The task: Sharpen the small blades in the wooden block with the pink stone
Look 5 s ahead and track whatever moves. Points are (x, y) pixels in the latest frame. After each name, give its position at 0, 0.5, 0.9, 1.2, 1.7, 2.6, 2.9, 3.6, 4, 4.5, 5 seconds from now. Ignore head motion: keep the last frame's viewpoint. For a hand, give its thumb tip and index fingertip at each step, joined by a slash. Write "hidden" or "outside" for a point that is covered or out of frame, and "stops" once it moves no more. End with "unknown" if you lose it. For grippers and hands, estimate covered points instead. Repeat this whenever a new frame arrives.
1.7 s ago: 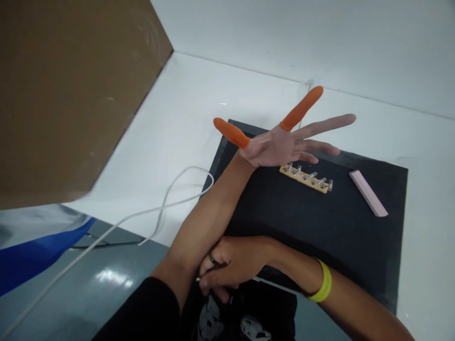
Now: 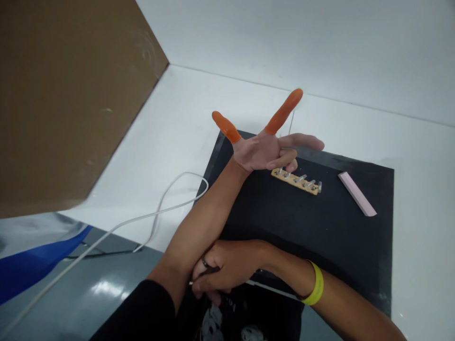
left hand: (258, 110)/(296, 110) (253, 106)/(313, 116) (261, 113)/(311, 122) (263, 111)/(323, 125) (261, 115)/(301, 125) (276, 138)/(319, 137) (292, 123)/(315, 136) (289, 132)/(309, 128) (287, 127)/(311, 127) (287, 119)/(312, 123) (280, 113)/(312, 112)

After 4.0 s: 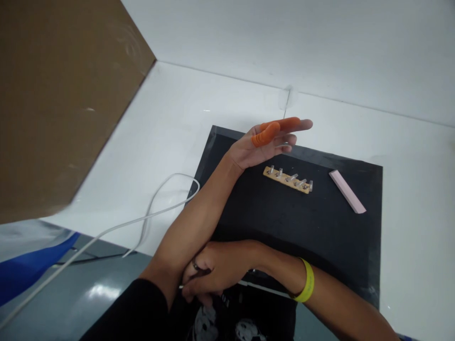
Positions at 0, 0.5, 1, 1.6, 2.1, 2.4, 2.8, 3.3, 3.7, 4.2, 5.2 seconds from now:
small clear blade on a metal peg: (291, 178) (291, 178) (291, 178) (291, 178) (291, 178) (291, 178) (291, 178) (291, 178) (292, 175) (298, 177) (285, 214)
slim metal hand tool: (194, 277) (194, 277) (194, 277) (194, 277) (192, 281) (191, 286) (192, 286) (193, 287) (193, 283) (190, 288) (187, 286)
left hand: (275, 127)/(300, 126) (276, 118)/(302, 122) (268, 112)/(301, 111) (270, 116)/(304, 112) (304, 163)/(305, 155) (314, 169)/(310, 171) (321, 200)/(315, 181) (293, 188)/(297, 176) (293, 184)/(288, 179) (295, 179)/(292, 178) (283, 213)/(282, 213)
right hand: (182, 302)/(193, 306) (183, 303)/(193, 306) (183, 302)/(194, 306) (182, 301)/(194, 306) (181, 305)/(194, 309) (179, 310)/(192, 310) (180, 313)/(195, 312) (185, 308)/(200, 311) (185, 306)/(198, 309) (180, 309)/(197, 308) (177, 305)/(184, 304)

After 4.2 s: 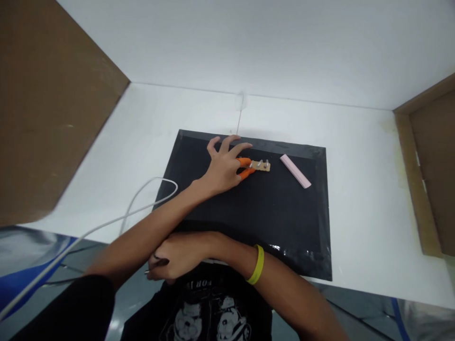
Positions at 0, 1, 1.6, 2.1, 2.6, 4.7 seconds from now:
small clear blade on a metal peg: (252, 165) (243, 197) (245, 199) (245, 198) (239, 266) outside
slim metal hand tool: (156, 265) (154, 265) (157, 261) (177, 295) outside outside
left hand: (250, 167)/(248, 166) (240, 196)/(241, 196) (245, 201)/(246, 199) (246, 202)/(242, 201) (243, 272)/(236, 266) outside
right hand: (146, 282)/(161, 281) (142, 279)/(151, 280) (143, 273)/(153, 276) (168, 301)/(164, 310) outside outside

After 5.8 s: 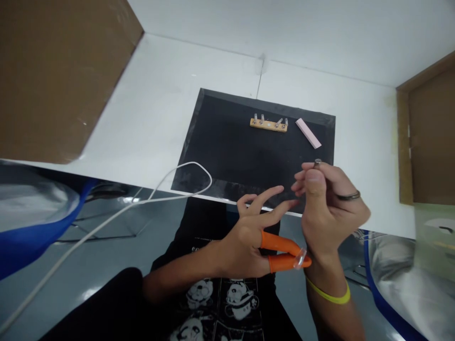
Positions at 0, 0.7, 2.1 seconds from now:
small clear blade on a metal peg: (301, 259) (305, 277) (309, 298)
slim metal hand tool: (317, 164) (280, 160) (291, 171)
left hand: (295, 258)/(296, 257) (295, 283)/(315, 240) (298, 299)/(303, 284)
right hand: (307, 173)/(301, 168) (283, 167)/(275, 166) (295, 179)/(287, 179)

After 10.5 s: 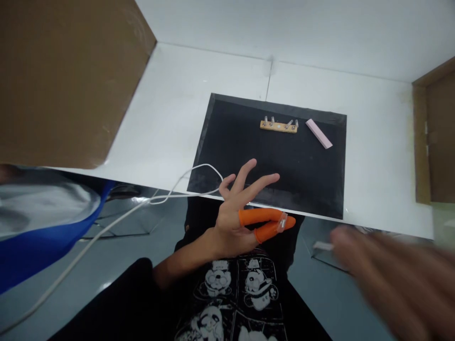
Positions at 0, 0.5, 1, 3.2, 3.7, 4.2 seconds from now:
small clear blade on a metal peg: (282, 223) (279, 219) (278, 217) (273, 205) (270, 205) (273, 202)
slim metal hand tool: (324, 247) (313, 242) (303, 237) (256, 263) (249, 276) (254, 263)
left hand: (283, 219)/(280, 221) (278, 216)/(278, 218) (277, 213)/(277, 215) (273, 197)/(270, 203) stops

